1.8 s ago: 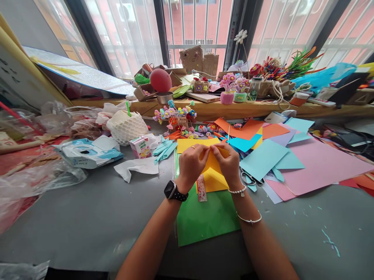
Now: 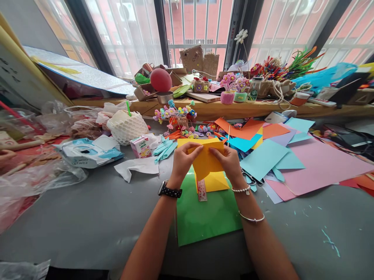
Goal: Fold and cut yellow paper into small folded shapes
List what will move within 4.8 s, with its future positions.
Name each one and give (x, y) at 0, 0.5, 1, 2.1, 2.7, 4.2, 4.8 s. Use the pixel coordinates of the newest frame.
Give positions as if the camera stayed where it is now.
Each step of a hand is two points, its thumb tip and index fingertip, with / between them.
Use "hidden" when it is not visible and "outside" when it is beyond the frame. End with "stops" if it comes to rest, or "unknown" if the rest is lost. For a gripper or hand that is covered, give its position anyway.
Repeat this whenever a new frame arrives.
folded yellow paper: (207, 159) (206, 163) (206, 162) (206, 165) (206, 162) (202, 155) (204, 152)
left hand: (203, 147)/(202, 147) (201, 150)/(195, 144) (202, 152)/(193, 146) (203, 153)/(192, 145) (204, 154)/(194, 146) (201, 152)/(190, 145) (204, 154)/(193, 147)

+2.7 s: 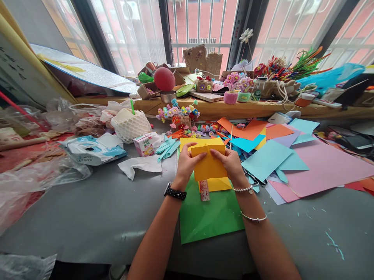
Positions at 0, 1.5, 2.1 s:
folded yellow paper: (209, 161) (205, 154) (207, 152)

